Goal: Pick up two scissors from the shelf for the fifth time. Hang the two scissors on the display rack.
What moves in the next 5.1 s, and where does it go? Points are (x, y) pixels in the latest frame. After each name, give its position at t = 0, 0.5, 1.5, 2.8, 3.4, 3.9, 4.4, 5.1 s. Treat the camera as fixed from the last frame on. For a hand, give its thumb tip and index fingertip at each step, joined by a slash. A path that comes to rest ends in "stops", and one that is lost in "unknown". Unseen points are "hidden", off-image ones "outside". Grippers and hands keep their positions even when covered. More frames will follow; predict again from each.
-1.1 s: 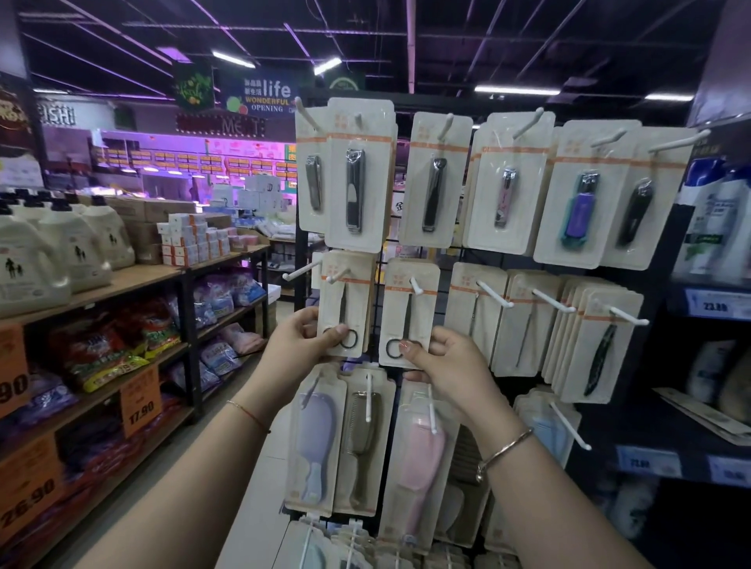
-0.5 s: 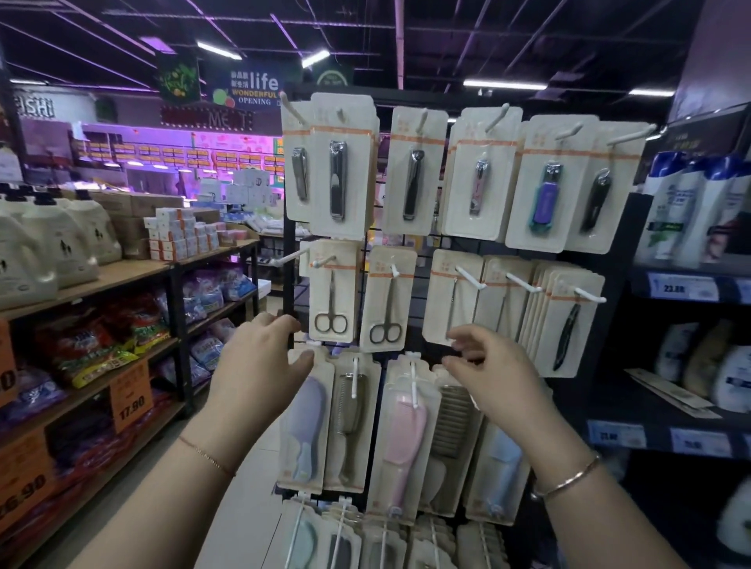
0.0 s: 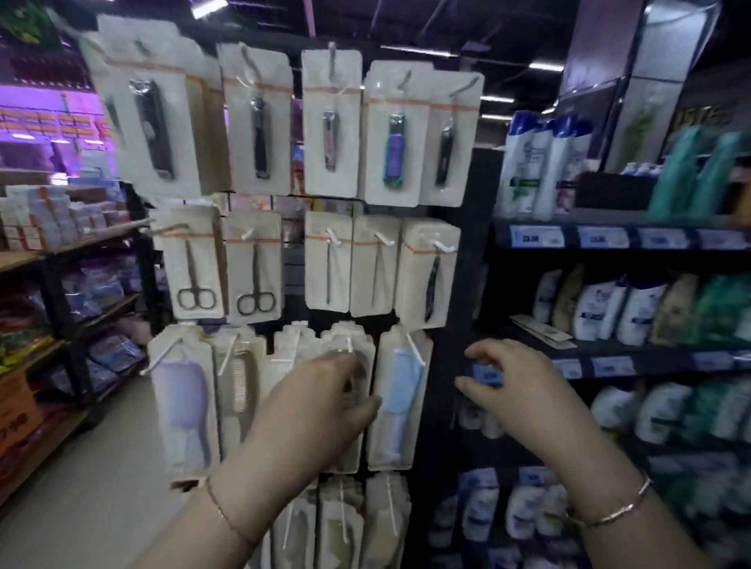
small scissors in cream card pack: (547, 338) (547, 338) (543, 334) (549, 330) (542, 316) (503, 328) (271, 302) (168, 281)
small scissors in cream card pack: (541, 328) (541, 328) (546, 324) (559, 314) (570, 309) (524, 317) (350, 307) (270, 285)
left hand: (381, 390)/(369, 372) (565, 374)/(548, 360) (559, 338)/(542, 331) (555, 334)/(546, 325) (554, 335)/(552, 328) (513, 353)/(513, 315) (269, 337)/(259, 307) (157, 311)/(145, 277)
right hand: (454, 376)/(460, 352) (627, 368)/(627, 356) (554, 336)/(566, 340) (581, 327)/(578, 331) (588, 334)/(585, 321) (556, 347)/(551, 345) (357, 350)/(356, 344) (263, 325)/(262, 316)

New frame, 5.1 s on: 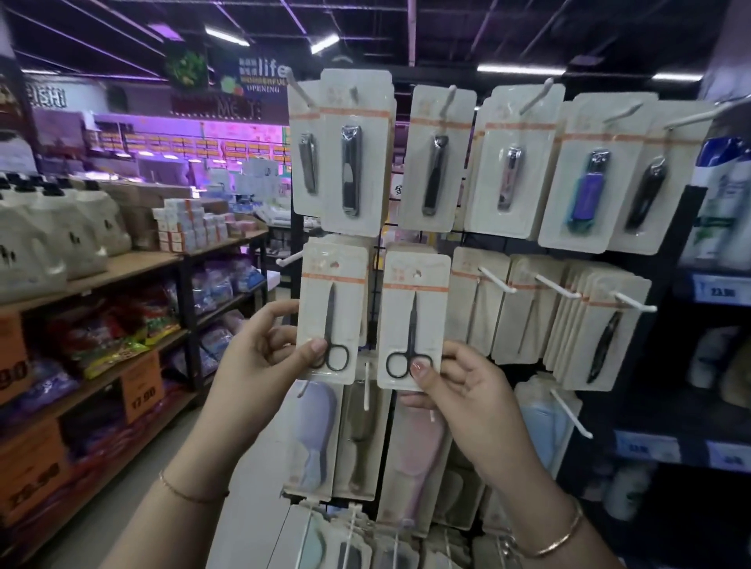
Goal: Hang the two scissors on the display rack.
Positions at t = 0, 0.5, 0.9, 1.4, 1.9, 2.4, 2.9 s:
small scissors in cream card pack: (331, 312) (336, 317) (326, 318) (321, 311) (335, 303) (339, 295) (339, 294)
small scissors in cream card pack: (413, 321) (412, 326) (410, 325) (410, 322) (408, 310) (406, 303) (409, 303)
left hand: (322, 343)/(318, 310) (325, 349)/(320, 310) (317, 348)/(311, 311) (314, 344)/(307, 308) (327, 327)/(323, 309) (332, 319)/(329, 308) (336, 332)/(330, 317)
right hand: (416, 368)/(412, 356) (415, 369)/(411, 356) (412, 366)/(408, 351) (412, 363)/(409, 352) (408, 346)/(411, 344) (404, 340)/(407, 341) (415, 350)/(421, 342)

